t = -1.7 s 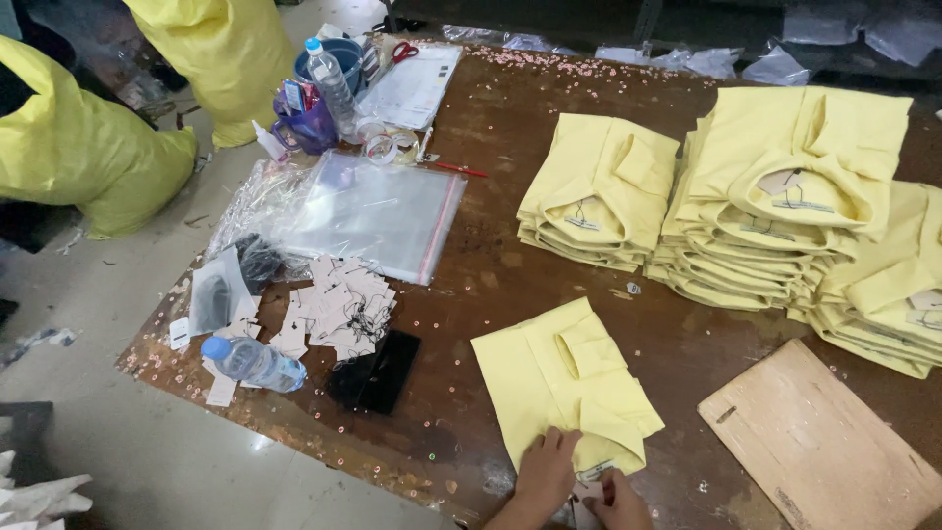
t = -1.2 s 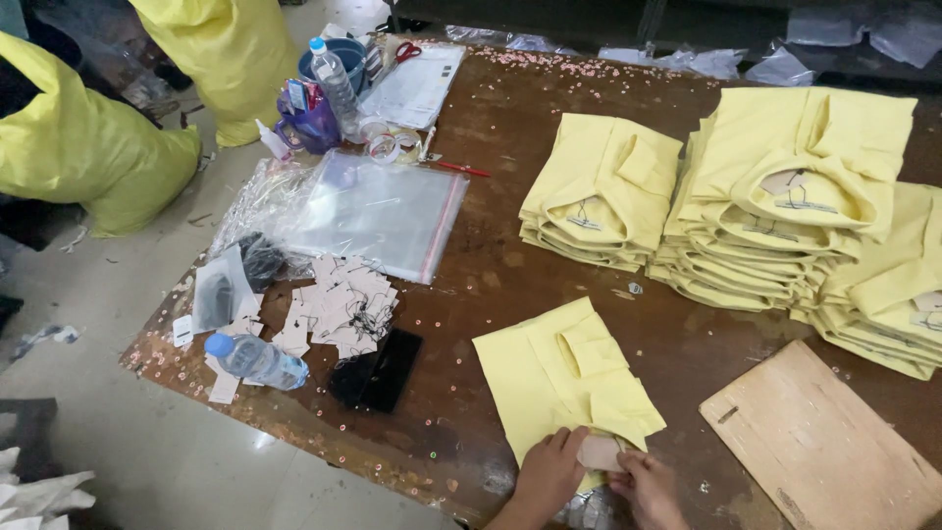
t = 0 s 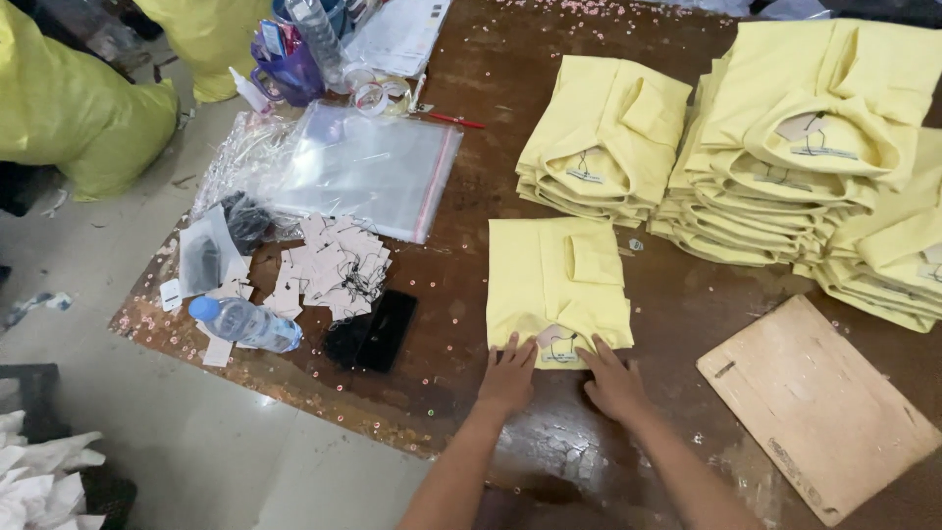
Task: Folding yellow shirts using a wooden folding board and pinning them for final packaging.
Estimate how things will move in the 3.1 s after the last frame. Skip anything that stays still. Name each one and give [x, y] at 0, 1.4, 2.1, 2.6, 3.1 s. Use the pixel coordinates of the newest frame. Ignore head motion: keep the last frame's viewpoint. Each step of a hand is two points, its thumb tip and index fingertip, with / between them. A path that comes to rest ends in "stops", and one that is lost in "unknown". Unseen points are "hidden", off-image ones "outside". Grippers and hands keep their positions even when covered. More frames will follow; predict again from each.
yellow shirt: [556, 291] [592, 197] [615, 121] stops
pink paper hang tag: [555, 336] [564, 252] [592, 153] stops
left hand: [529, 382]/[536, 348] [535, 214]/[531, 199] unknown
right hand: [588, 386]/[576, 351] [640, 181]/[646, 192] unknown

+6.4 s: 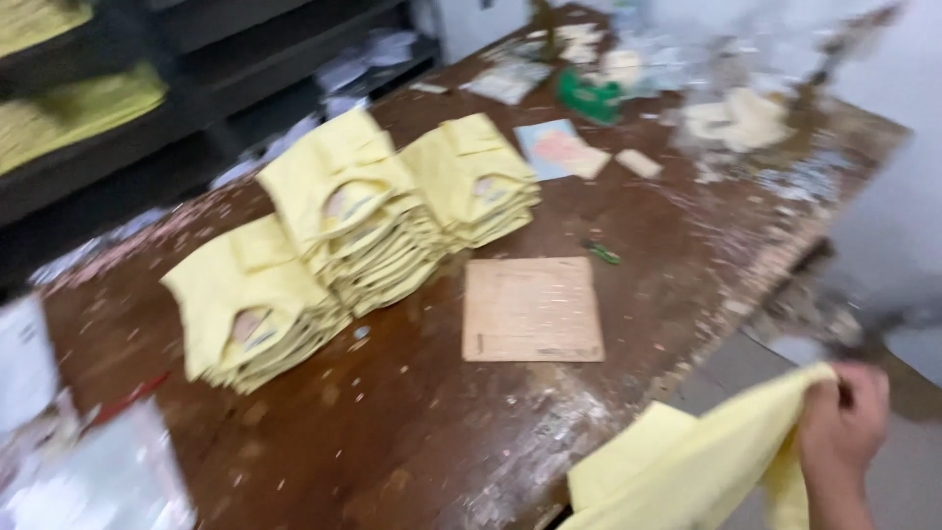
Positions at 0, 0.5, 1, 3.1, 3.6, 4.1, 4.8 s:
yellow shirt: [699, 464] [502, 395] [511, 418] [452, 378] stops
wooden folding board: [531, 309] [531, 309] [531, 309] [525, 262] [514, 324] [502, 389] outside
right hand: [821, 383]/[819, 375] [336, 429]/[318, 416] [532, 411]/[537, 379] [541, 270]/[558, 270] unknown

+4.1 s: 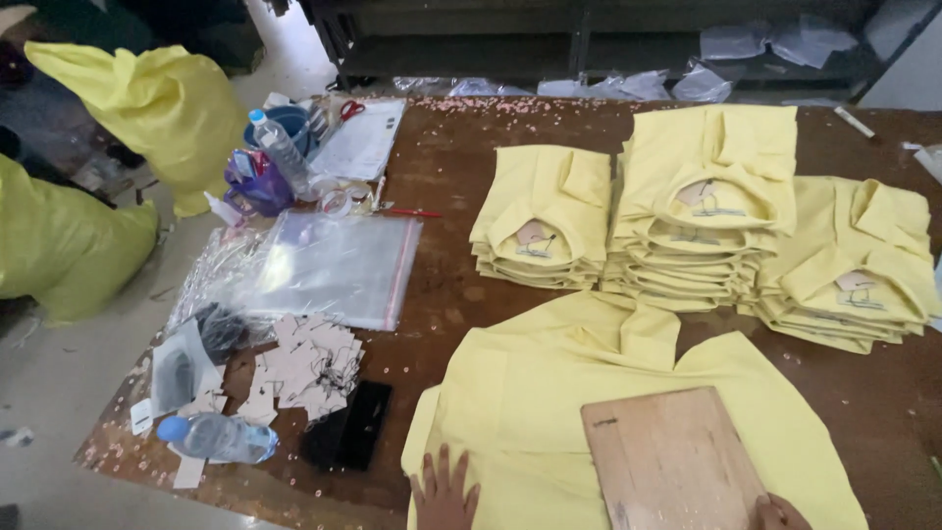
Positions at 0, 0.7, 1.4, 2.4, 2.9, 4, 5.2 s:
yellow shirt: [618, 420] [618, 420] [640, 475] outside [641, 476] [644, 463] [656, 448]
wooden folding board: [677, 468] [474, 473] [471, 441] [425, 432] stops
left hand: [477, 483]/[464, 452] [387, 498]/[386, 487] [392, 469]/[391, 464] outside [433, 473]/[438, 454] [491, 524]/outside [487, 419]/[492, 402]
right hand: [765, 494]/[760, 499] [500, 397]/[513, 394] outside outside outside outside/[628, 514] [741, 451]/[727, 426]

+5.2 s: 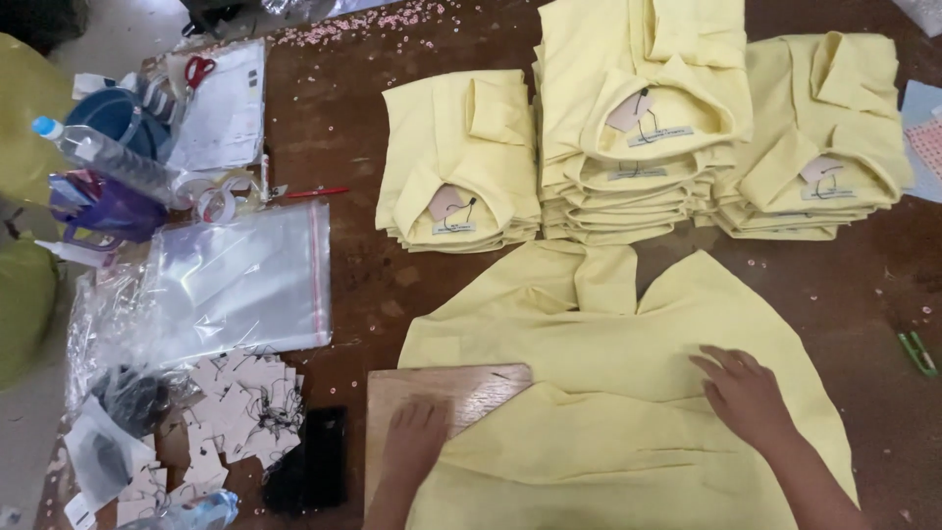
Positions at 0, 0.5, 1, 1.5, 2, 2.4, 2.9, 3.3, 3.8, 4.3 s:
yellow shirt: [626, 397] [618, 396] [614, 433] [614, 432] [610, 446] [611, 442] [613, 445] [606, 458] [605, 471] [616, 469]
left hand: [444, 422]/[444, 403] [447, 331]/[434, 328] [437, 446]/[435, 443] [433, 460]/[435, 438] [440, 463]/[436, 467] [438, 468]/[433, 472] [438, 468]/[431, 471] [422, 466]/[433, 463] [437, 507]/[430, 472] [435, 499]/[439, 466]
right hand: [711, 383]/[694, 360] [679, 298]/[671, 285] [756, 460]/[744, 447] [762, 454]/[751, 444] [605, 352]/[584, 323] [585, 352]/[565, 326] [561, 357]/[554, 342] unknown

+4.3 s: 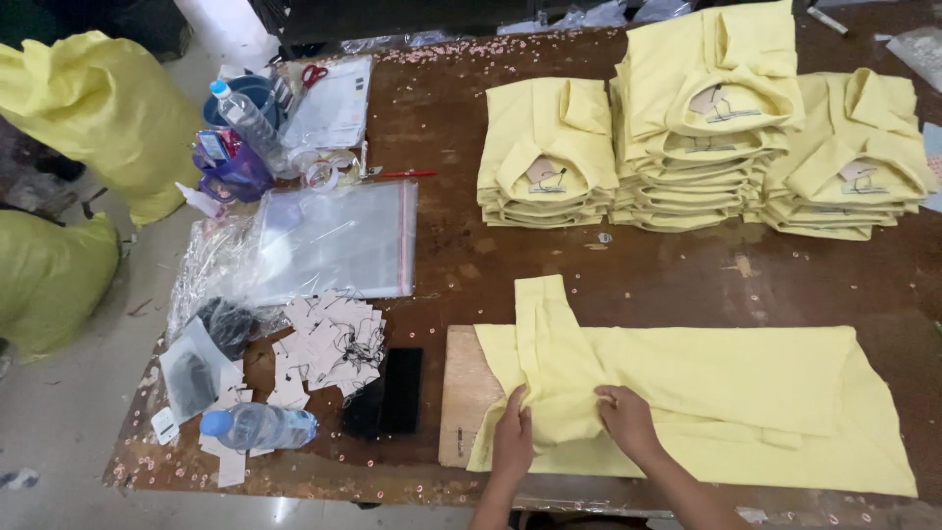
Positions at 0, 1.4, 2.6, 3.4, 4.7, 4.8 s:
yellow shirt: [684, 405] [677, 396] [700, 399] [664, 405] [532, 404] [527, 394]
left hand: [525, 408]/[524, 386] [644, 419]/[625, 392] [902, 492]/[884, 443] [777, 480]/[785, 491] [477, 452]/[494, 475] [477, 453]/[488, 467]
right hand: [601, 403]/[593, 393] [814, 349]/[828, 325] [842, 367]/[846, 370] [815, 413]/[778, 393] [467, 353]/[453, 352] [475, 329]/[467, 320]

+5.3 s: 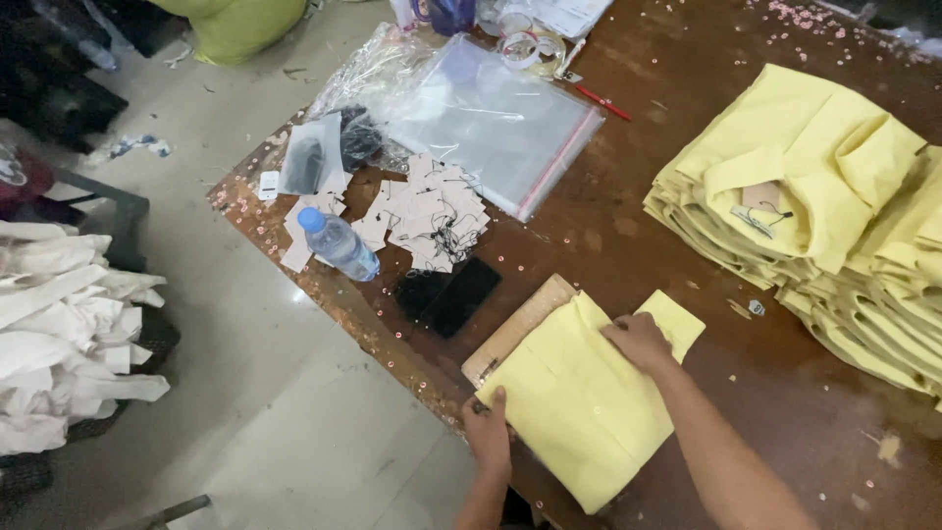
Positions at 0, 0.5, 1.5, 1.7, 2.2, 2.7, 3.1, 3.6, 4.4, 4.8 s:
yellow shirt: [586, 395] [616, 389] [610, 396] [608, 398] [613, 370] [620, 375] [604, 377] [592, 353] stops
wooden folding board: [517, 328] [648, 471] [613, 483] [610, 485] [624, 456] [719, 484] [797, 507] stops
pink paper hang tag: hidden hidden hidden hidden hidden hidden hidden hidden [459, 207] [581, 395]
left hand: [497, 388]/[484, 397] [538, 479]/[539, 478] [565, 460]/[550, 448] [549, 453]/[546, 453] [562, 438]/[555, 431] [589, 452]/[583, 472] [553, 435]/[548, 449] [479, 317]/[477, 322] [462, 213]/[467, 207] [580, 395]/[587, 395]
right hand: [604, 330]/[610, 338] [716, 412]/[724, 407] [705, 449]/[707, 445] [725, 468]/[716, 462] [656, 484]/[654, 477] unknown

